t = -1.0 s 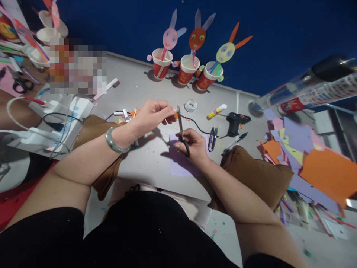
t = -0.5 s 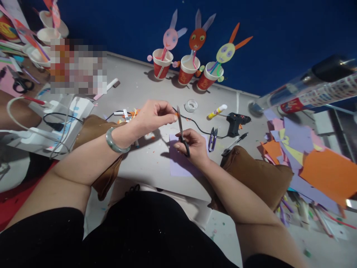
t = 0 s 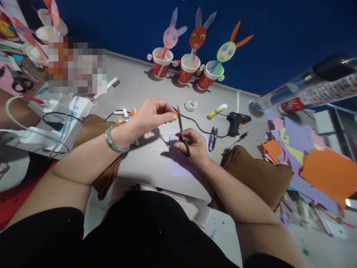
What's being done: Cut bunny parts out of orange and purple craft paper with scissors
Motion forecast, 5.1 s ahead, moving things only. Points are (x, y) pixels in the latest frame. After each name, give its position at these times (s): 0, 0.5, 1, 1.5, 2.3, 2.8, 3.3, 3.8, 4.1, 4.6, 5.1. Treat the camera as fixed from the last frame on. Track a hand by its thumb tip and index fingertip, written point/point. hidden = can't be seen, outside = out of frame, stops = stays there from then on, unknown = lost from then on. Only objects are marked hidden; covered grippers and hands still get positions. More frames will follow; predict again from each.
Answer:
small orange paper circle: (176, 115) (176, 114) (176, 113) (176, 112) (175, 111) (157, 137) (154, 142) (154, 142) (154, 142) (154, 142) (162, 140)
left hand: (175, 117)/(174, 117) (180, 109)/(174, 118) (176, 116)/(174, 117) (176, 115)/(173, 116) (174, 112)/(172, 115) (154, 135)/(153, 136) (149, 137)/(149, 139) (149, 129)/(151, 131) (150, 131)/(151, 133) (152, 137)/(155, 139) (154, 138)/(155, 141)

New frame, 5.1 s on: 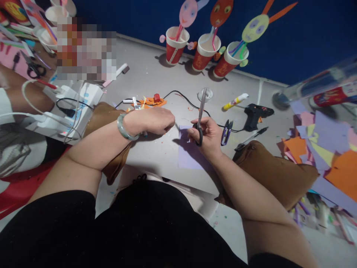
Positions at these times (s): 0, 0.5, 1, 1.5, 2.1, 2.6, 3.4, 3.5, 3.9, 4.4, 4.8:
black-handled scissors: (200, 120) (199, 121) (199, 120) (204, 118) (218, 114) (215, 115) (213, 116) (215, 115) (217, 114) (196, 123) (195, 123)
small orange paper circle: (172, 131) (183, 128) (186, 125) (188, 124) (196, 119) (196, 121) (193, 123) (195, 122) (195, 121) (194, 110) (194, 110)
left hand: (163, 129)/(164, 132) (178, 126)/(180, 128) (179, 127)/(186, 126) (184, 119)/(191, 116) (193, 122)/(194, 121) (193, 121)/(192, 122) (191, 122)/(191, 125) (191, 123)/(192, 124) (193, 122)/(191, 124) (192, 111)/(191, 112) (190, 111)/(190, 111)
right hand: (185, 131)/(193, 124) (181, 132)/(192, 121) (181, 131)/(193, 121) (184, 128)/(197, 118) (195, 120)/(208, 113) (191, 122)/(205, 115) (190, 124)/(205, 115) (191, 123)/(206, 115) (193, 122)/(206, 115) (180, 137)/(189, 125) (181, 136)/(190, 127)

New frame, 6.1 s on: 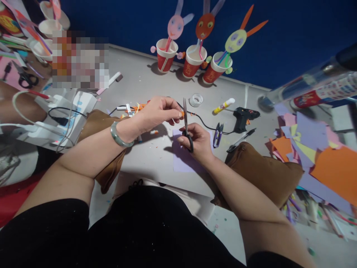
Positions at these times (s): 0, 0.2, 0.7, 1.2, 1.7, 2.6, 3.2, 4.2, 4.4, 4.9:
black-handled scissors: (186, 127) (198, 122) (194, 123) (194, 123) (191, 123) (188, 123) (185, 126) stops
small orange paper circle: (183, 115) (176, 118) (166, 128) (158, 135) stops
left hand: (181, 114)/(180, 117) (173, 119)/(174, 121) (156, 134)/(157, 136) (154, 129)/(155, 133) (151, 127)/(154, 129) (153, 128)/(154, 130) (147, 105)/(148, 106) (148, 122)/(150, 123) stops
right hand: (175, 139)/(183, 131) (186, 127)/(191, 125) (181, 130)/(188, 125) (181, 128)/(188, 124) (179, 129)/(186, 126) (175, 130)/(183, 127) (173, 131)/(180, 128) stops

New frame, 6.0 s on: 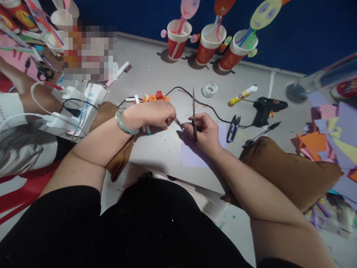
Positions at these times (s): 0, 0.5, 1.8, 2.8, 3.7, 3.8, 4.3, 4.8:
black-handled scissors: (194, 118) (194, 118) (195, 118) (213, 112) (223, 110) stops
orange paper scrap: hidden hidden hidden (198, 117) (208, 115) stops
left hand: (164, 123)/(166, 126) (164, 124)/(166, 127) (168, 119)/(170, 122) (190, 120)/(192, 114) (197, 115)/(197, 117) (198, 115)/(197, 117) (196, 117)/(193, 121) (197, 118)/(194, 120)
right hand: (181, 125)/(190, 121) (181, 126)/(190, 121) (181, 127)/(191, 120) (190, 122)/(205, 112) (197, 117)/(211, 108) (197, 117)/(212, 109) (196, 118)/(211, 108) (199, 115)/(213, 109)

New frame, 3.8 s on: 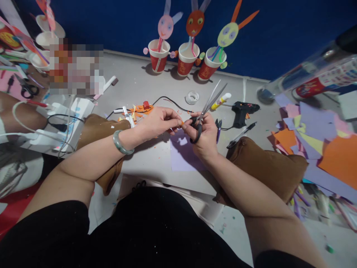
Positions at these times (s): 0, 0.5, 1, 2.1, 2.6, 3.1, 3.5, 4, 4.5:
black-handled scissors: (201, 117) (200, 117) (203, 116) (180, 127) stops
orange paper scrap: (183, 124) (182, 125) (183, 125) (178, 112) stops
left hand: (181, 122)/(181, 124) (180, 125)/(178, 128) (181, 125)/(179, 127) (177, 112)/(174, 113) stops
right hand: (180, 125)/(193, 116) (179, 125)/(192, 116) (181, 123)/(194, 116) (170, 138)/(175, 131) (169, 136)/(177, 131) stops

